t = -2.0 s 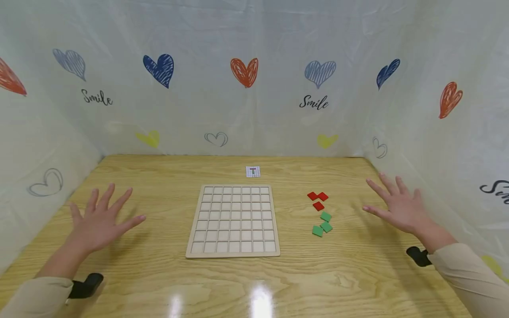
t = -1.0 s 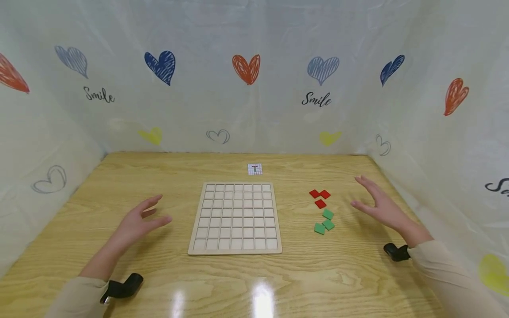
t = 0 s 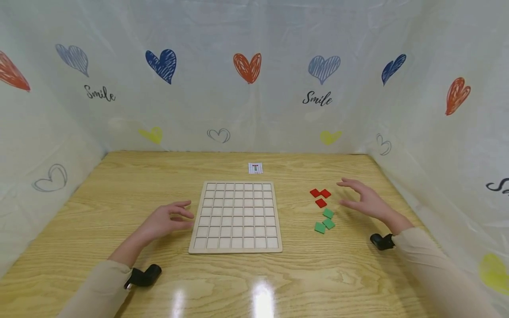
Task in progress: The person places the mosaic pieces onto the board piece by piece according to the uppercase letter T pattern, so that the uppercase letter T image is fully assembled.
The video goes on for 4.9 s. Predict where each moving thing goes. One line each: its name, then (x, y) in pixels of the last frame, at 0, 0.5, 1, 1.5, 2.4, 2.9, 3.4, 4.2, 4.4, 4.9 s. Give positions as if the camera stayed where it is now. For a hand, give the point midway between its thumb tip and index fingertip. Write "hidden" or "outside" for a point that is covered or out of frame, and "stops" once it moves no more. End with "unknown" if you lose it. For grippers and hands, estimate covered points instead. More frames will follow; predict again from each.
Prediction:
red square mosaic tile: (325, 193) (325, 193) (325, 193) (325, 193) (325, 193) (325, 193) (325, 191) (311, 189) (308, 189) (299, 189)
right hand: (339, 194) (334, 195) (331, 195) (326, 195) (323, 197) (324, 196) (324, 193) (310, 192) (306, 192) (297, 192)

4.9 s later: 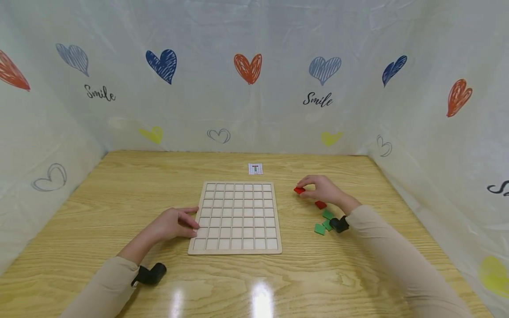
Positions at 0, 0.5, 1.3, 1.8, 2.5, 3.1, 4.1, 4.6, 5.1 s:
red square mosaic tile: (299, 190) (289, 189) (273, 189) (263, 191) (250, 191) (236, 194) (228, 195) stops
right hand: (297, 193) (286, 192) (270, 192) (260, 193) (246, 194) (232, 195) (225, 197) (225, 196) (235, 198)

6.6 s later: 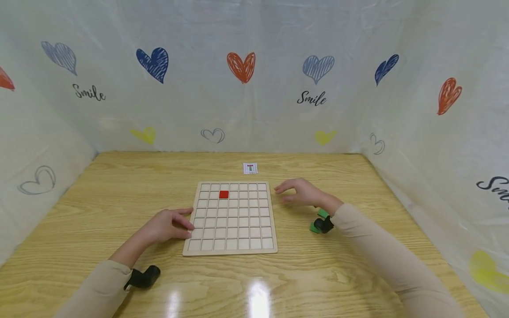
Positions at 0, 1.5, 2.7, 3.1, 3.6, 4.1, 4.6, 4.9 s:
red square mosaic tile: (315, 202) (315, 202) (313, 203) (306, 202) (298, 199) (289, 198) (279, 197) (272, 195)
right hand: (277, 198) (310, 206) (310, 206) (304, 204) (294, 202) (284, 200) (274, 200) (267, 198)

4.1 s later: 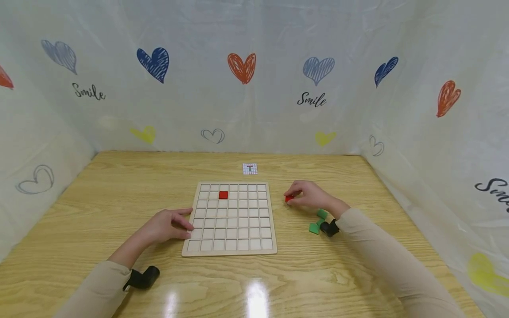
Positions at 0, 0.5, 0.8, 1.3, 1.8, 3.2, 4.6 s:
red square mosaic tile: (289, 199) (279, 198) (272, 196) (261, 196) (250, 195) (232, 195) (233, 195)
right hand: (284, 201) (274, 200) (267, 199) (255, 199) (244, 198) (230, 197) (266, 195)

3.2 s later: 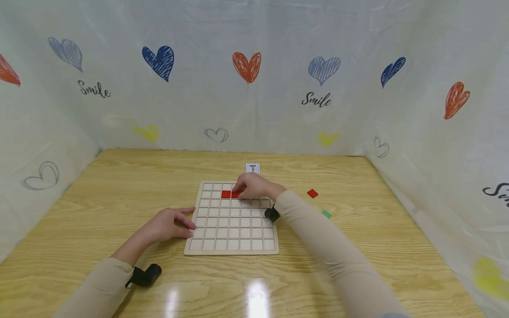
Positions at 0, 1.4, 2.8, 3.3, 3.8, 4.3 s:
right hand: (233, 196) (269, 195) (306, 200) (313, 200) stops

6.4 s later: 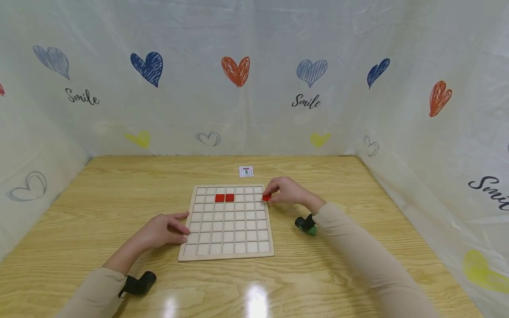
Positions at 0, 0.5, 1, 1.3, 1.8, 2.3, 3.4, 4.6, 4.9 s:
red square mosaic tile: (266, 198) (258, 198) (249, 198) (243, 198) stops
right hand: (263, 200) (254, 201) (245, 199) (239, 199) (236, 200) (238, 199) (266, 210) (300, 216) (308, 217)

